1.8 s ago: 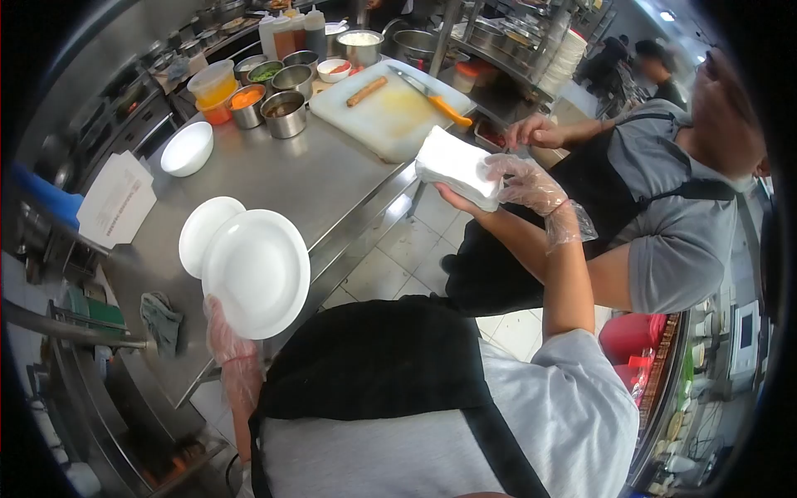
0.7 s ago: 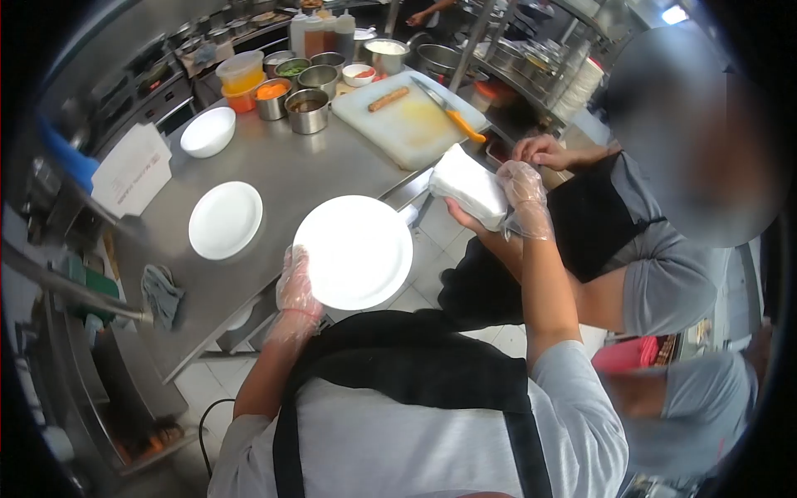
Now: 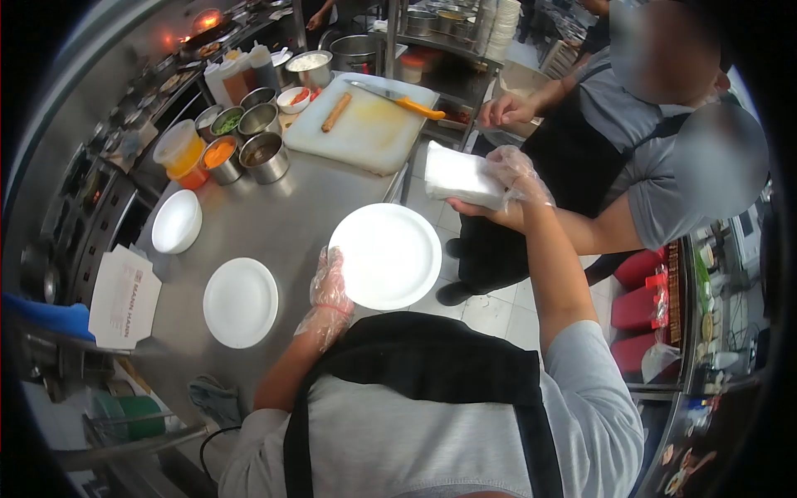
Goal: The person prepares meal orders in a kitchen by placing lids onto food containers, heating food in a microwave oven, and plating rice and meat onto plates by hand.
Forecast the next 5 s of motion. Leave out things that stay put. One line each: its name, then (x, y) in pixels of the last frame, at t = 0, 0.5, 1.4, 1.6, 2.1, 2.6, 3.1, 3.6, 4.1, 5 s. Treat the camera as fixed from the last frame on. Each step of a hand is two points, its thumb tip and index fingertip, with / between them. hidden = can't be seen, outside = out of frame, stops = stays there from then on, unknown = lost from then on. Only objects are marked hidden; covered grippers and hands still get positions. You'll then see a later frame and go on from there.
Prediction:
large white plate: (385, 256) (379, 263) (369, 276) (381, 284) (545, 321) (615, 364) (654, 312) (672, 307) (691, 281) (691, 229)
white paper napkin: (464, 172) (459, 177) (455, 185) (420, 194) (551, 329) (630, 366) (666, 306) (681, 300) (698, 276) (693, 227)
clay pot of tofu stew: hidden hidden hidden hidden hidden (707, 327) (707, 327) (707, 327) (707, 327) (717, 306)
left hand: (335, 249)/(339, 242) (325, 254)/(325, 251) (317, 272)/(318, 268) (335, 271)/(334, 267) (516, 295)/(511, 288) (619, 338)/(606, 331) (657, 298)/(649, 282) (677, 294)/(671, 283) (696, 269)/(695, 263) (691, 223)/(689, 216)
right hand: (486, 172)/(492, 162) (478, 156)/(479, 151) (479, 165)/(481, 161) (454, 185)/(455, 178) (544, 365)/(549, 348) (629, 380)/(635, 373) (667, 322)/(670, 319) (680, 306)/(684, 299) (708, 322)/(700, 326) (719, 311)/(717, 314)

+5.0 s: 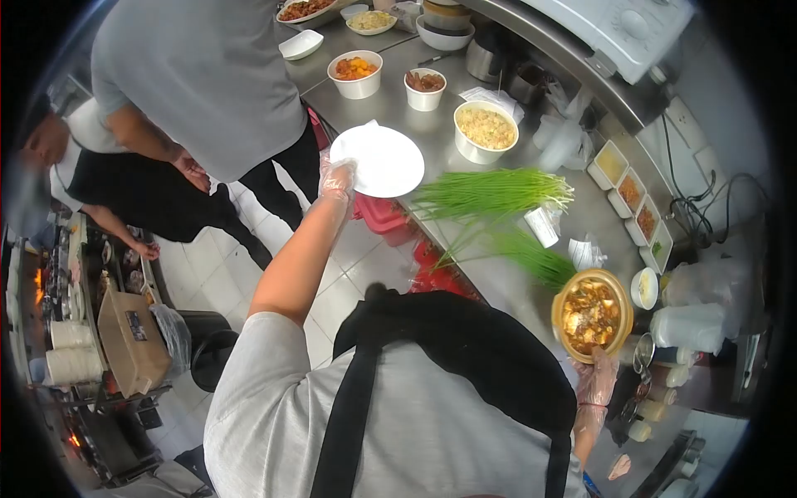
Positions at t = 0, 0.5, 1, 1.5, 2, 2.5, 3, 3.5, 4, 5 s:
large white plate: (376, 161) (381, 145) (396, 140) (404, 140) stops
clay pot of tofu stew: (593, 315) (410, 130) (404, 124) stops
white tub of orange sweet-and-sour food: (355, 72) (355, 72) (355, 72) (355, 72) (364, 68) (378, 75) (384, 72) stops
left hand: (354, 163)/(341, 147) (352, 127)/(365, 130) (364, 111)/(372, 117) (324, 83)/(320, 83) (348, 69)/(341, 72) (357, 77)/(352, 76) (312, 96)/(313, 99) (240, 136)/(256, 138) (346, 106)/(366, 111) (383, 96)/(398, 100)
right hand: (599, 346)/(601, 331) (429, 144)/(430, 133) (419, 138)/(428, 142) (489, 171)/(486, 171) (477, 162)/(475, 162) (472, 183)/(471, 183) (483, 192)/(481, 189) (515, 231)/(489, 224) (537, 256)/(510, 231) (544, 255)/(523, 229)

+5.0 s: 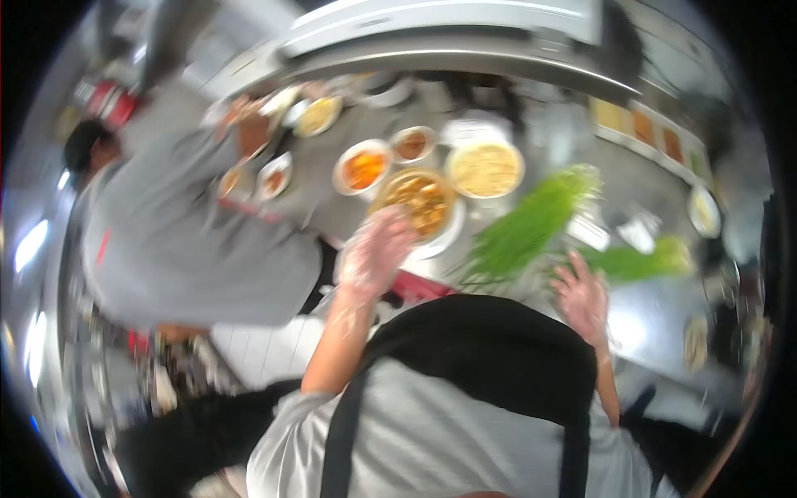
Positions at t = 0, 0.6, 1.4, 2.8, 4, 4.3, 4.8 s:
beige wiping cloth: (696, 341) (696, 341) (693, 350) (621, 395) (684, 329) stops
left hand: (377, 221)/(393, 213) (363, 198)/(381, 188) (408, 232)/(420, 218) (408, 224)/(422, 209) (369, 242)/(384, 228) (343, 218)/(352, 211) (287, 130)/(289, 133)
right hand: (602, 270)/(572, 252) (623, 299)/(612, 285) (695, 337)/(695, 336) (623, 395)/(618, 388) (604, 242)/(617, 229) (610, 269)/(621, 258) (546, 305)/(569, 291)

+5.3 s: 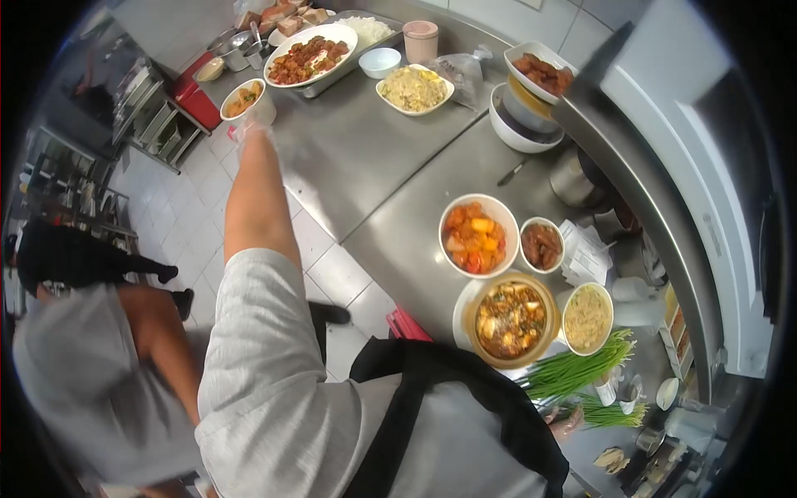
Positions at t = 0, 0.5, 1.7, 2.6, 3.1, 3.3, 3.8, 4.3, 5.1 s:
white tub of fried chicken: (247, 102) (254, 104) (613, 472) (615, 479) stops
left hand: (254, 110)/(253, 114) (257, 91)/(268, 88) (611, 444)/(606, 440) (529, 457)/(532, 451) (508, 470)/(504, 463) (512, 470)/(508, 463) (513, 467)/(514, 459) (574, 470)/(586, 456) (647, 469)/(664, 445)
right hand: (560, 407)/(581, 405) (560, 407)/(584, 407) outside unknown

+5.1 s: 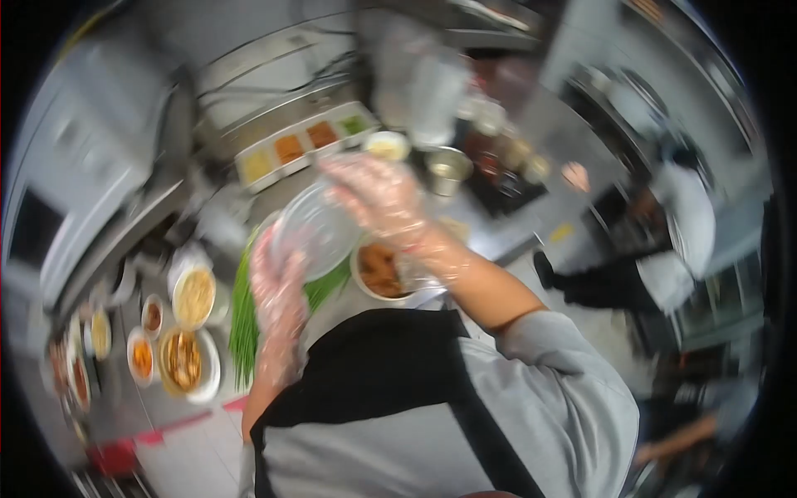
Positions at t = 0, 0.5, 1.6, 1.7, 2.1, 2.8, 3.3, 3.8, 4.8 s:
clear round plastic lid: (316, 230) (371, 222) (372, 225) (374, 219) (389, 255) (395, 268) (354, 277) (342, 295) (348, 300)
clear round plastic lid: (316, 230) (371, 222) (372, 225) (374, 219) (389, 255) (395, 268) (354, 277) (342, 295) (348, 300)
left hand: (300, 251)/(272, 224) (341, 238)/(316, 204) (350, 244)/(344, 213) (348, 244)/(345, 217) (376, 265)/(376, 251) (372, 269)/(371, 248) (335, 255)/(335, 238) (326, 272)/(322, 258) (332, 279)/(328, 260)
right hand: (333, 193)/(325, 166) (394, 194)/(402, 161) (411, 195)/(412, 175) (414, 196)/(413, 182) (405, 252)/(400, 248) (404, 268)/(399, 253) (363, 259)/(358, 237) (350, 254)/(342, 252) (351, 277)/(350, 260)

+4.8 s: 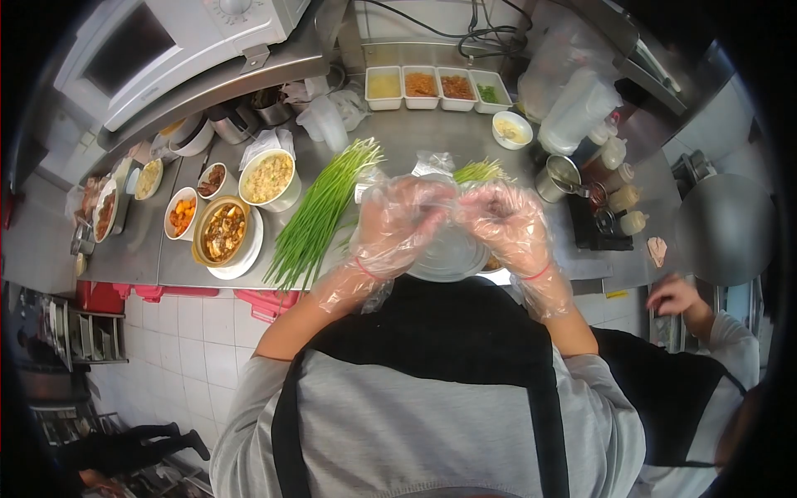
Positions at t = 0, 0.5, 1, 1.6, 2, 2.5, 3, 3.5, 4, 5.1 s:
clear round plastic lid: (446, 242) (415, 249) (391, 258) (410, 248) (411, 243) (406, 241) (374, 218) (433, 167) (461, 178) (569, 165)
clear round plastic lid: (446, 242) (415, 249) (391, 258) (410, 248) (411, 243) (406, 241) (374, 218) (428, 165) (455, 174) hidden
left hand: (441, 213)/(448, 194) (397, 220)/(389, 170) (157, 200)/(146, 186) (408, 229)/(416, 210) (407, 224)/(415, 204) (407, 231)/(419, 217) (401, 211)/(396, 202) (416, 224)/(411, 207) (415, 221)/(411, 206) unknown
right hand: (462, 221)/(465, 205) (452, 213)/(454, 207) (429, 221)/(429, 217) (449, 222)/(443, 213) (437, 224)/(441, 208) (430, 238)/(433, 227) (431, 217)/(431, 219) (431, 219)/(433, 210) (430, 228)/(433, 216) (608, 209)/(607, 211)

